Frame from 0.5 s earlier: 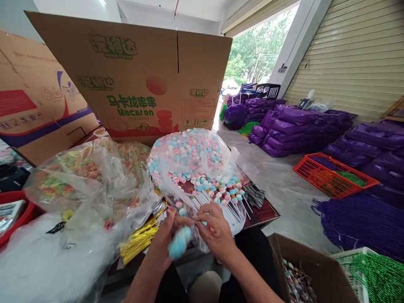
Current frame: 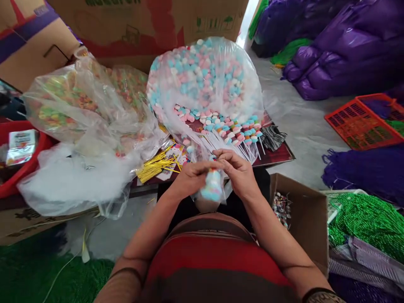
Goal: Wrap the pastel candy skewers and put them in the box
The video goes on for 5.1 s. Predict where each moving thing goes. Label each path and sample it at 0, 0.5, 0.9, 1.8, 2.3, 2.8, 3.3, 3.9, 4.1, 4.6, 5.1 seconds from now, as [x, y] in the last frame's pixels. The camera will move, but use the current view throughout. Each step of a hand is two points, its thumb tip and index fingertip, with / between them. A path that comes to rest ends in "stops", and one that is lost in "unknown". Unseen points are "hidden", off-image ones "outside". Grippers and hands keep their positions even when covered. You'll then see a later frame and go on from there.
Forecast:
wrapped blue candy skewer: [213, 183] [282, 199] hidden hidden hidden hidden hidden hidden hidden hidden hidden
clear printed candy wrapper: hidden hidden hidden hidden hidden [180, 153] [202, 147] [207, 162] [208, 166] [212, 170] [211, 160]
left hand: [218, 173]/[222, 172] [244, 199]/[255, 190] [192, 164]/[197, 161] [177, 158]/[176, 155] [176, 156]/[174, 152] [172, 155]/[173, 150] [171, 147]/[172, 144] [203, 162]/[200, 167] [206, 162]/[197, 173] [213, 165]/[207, 172] [204, 158]/[203, 162]
right hand: [217, 161]/[217, 165] [293, 191]/[289, 193] [308, 202]/[314, 211] [215, 160]/[210, 159] [178, 148]/[179, 146] [180, 145]/[181, 144] [207, 135]/[210, 138] [208, 157]/[209, 144] [211, 155]/[215, 162] [213, 160]/[217, 168] [240, 145]/[237, 148]

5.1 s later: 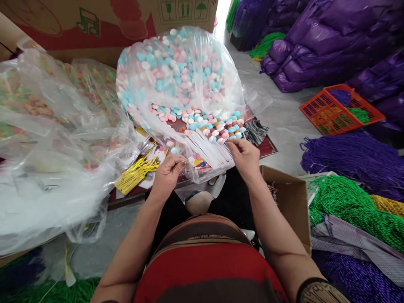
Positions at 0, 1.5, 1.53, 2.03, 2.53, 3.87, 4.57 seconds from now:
pink candy skewer: hidden [237, 141] [237, 141] [233, 142] [217, 147] [211, 153] [208, 158]
clear printed candy wrapper: [196, 163] hidden hidden hidden [186, 168] hidden [198, 174]
pink candy piece: hidden hidden hidden hidden [191, 139] hidden [197, 148]
left hand: [187, 162]/[188, 166] [171, 120]/[172, 123] [171, 120]/[173, 122] [173, 116]/[174, 116] [191, 139]/[189, 135] unknown
right hand: [225, 144]/[222, 147] [240, 154]/[240, 153] [240, 154]/[240, 153] [240, 155]/[240, 153] [231, 158]/[228, 155] [227, 164]/[223, 162] [223, 171]/[218, 169]

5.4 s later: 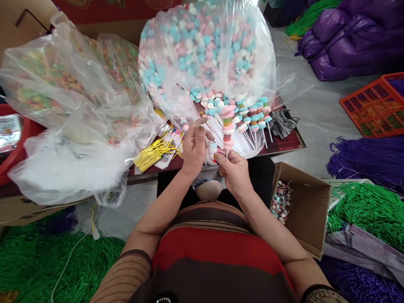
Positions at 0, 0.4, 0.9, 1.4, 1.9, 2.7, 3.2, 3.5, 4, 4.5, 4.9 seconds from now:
pink candy skewer: [228, 129] [242, 123] [250, 136] [247, 152] [246, 156] [255, 137] [246, 130] [260, 124] [251, 156] [244, 161] [243, 164]
clear printed candy wrapper: [213, 153] [222, 156] [212, 146] [217, 150] [220, 152] [229, 154] [232, 157] [224, 151] [223, 148] [229, 158] [228, 165]
pink candy piece: [227, 110] [242, 108] [241, 124] [230, 148] [230, 153] [253, 124] [243, 117] [255, 107] [233, 148] hidden hidden
left hand: [202, 125]/[207, 119] [221, 153]/[219, 152] [204, 136]/[203, 142] [210, 141]/[210, 146] [213, 145]/[215, 148] [221, 146]/[224, 149] [224, 156]/[226, 156] [213, 149]/[215, 152] [211, 145]/[214, 148] [221, 157]/[222, 154] [234, 168]/[229, 173]
right hand: [216, 151]/[218, 156] [229, 144]/[233, 159] [257, 156]/[249, 158] [264, 163]/[257, 161] [267, 164]/[263, 161] [240, 155]/[239, 146] [235, 151]/[235, 159] [249, 152]/[247, 150] [276, 168]/[269, 166] [275, 168]/[269, 167] [273, 164]/[271, 166]

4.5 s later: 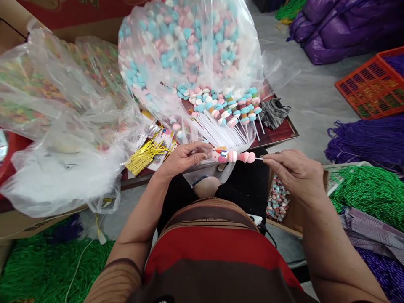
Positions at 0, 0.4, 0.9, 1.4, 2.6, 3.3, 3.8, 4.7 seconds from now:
pink candy skewer: [234, 157] [233, 160] [235, 142] [211, 132] [212, 135] [213, 136] [206, 138] [204, 131]
clear printed candy wrapper: [218, 155] [218, 162] [212, 148] [203, 123] [200, 123] [189, 118] [186, 120] [201, 127]
left hand: [209, 155]/[212, 152] [222, 165]/[220, 170] [234, 139]/[251, 137] [203, 85]/[211, 87] [183, 99]/[199, 102] [184, 99]/[200, 96] [182, 91]/[197, 101] [230, 143]/[221, 132]
right hand: [265, 160]/[260, 160] [263, 157]/[261, 160] [242, 152]/[234, 154] [228, 152]/[222, 149] [231, 150]/[223, 164] [230, 153]/[228, 153] [228, 152]/[222, 162] [224, 153]/[213, 157]

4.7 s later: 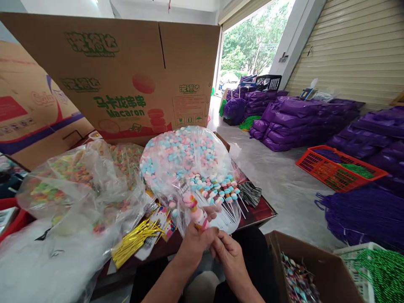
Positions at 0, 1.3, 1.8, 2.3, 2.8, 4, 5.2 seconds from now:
pink candy skewer: [196, 211] [200, 194] [199, 203] [199, 203] [243, 237] [128, 213] [163, 203]
clear printed candy wrapper: [194, 208] [199, 192] [198, 200] [199, 202] [243, 237] [127, 212] [164, 201]
left hand: [214, 225]/[209, 213] [212, 217]/[206, 229] [202, 223]/[204, 210] [211, 216]/[216, 218] [250, 287]/outside [134, 218]/[137, 230] [163, 213]/[163, 228]
right hand: [214, 234]/[206, 237] [217, 229]/[213, 235] [214, 231]/[209, 238] [210, 237]/[207, 250] unknown

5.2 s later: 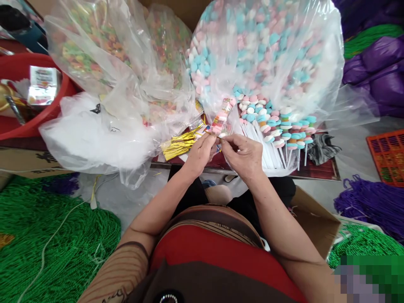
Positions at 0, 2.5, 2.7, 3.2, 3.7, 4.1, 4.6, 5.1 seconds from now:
pink candy skewer: [222, 118] [245, 182] [245, 147] [268, 182] hidden hidden hidden hidden
clear printed candy wrapper: [222, 116] [245, 184] [245, 148] [268, 182] hidden hidden hidden hidden
gold twist tie: [216, 136] [245, 156] [247, 156] hidden hidden hidden hidden hidden
clear printed candy wrapper: hidden hidden hidden hidden hidden [207, 136] [214, 128] [270, 138]
right hand: [224, 141]/[217, 144] [253, 152]/[248, 156] [253, 152]/[247, 156] [285, 177]/[279, 180] unknown

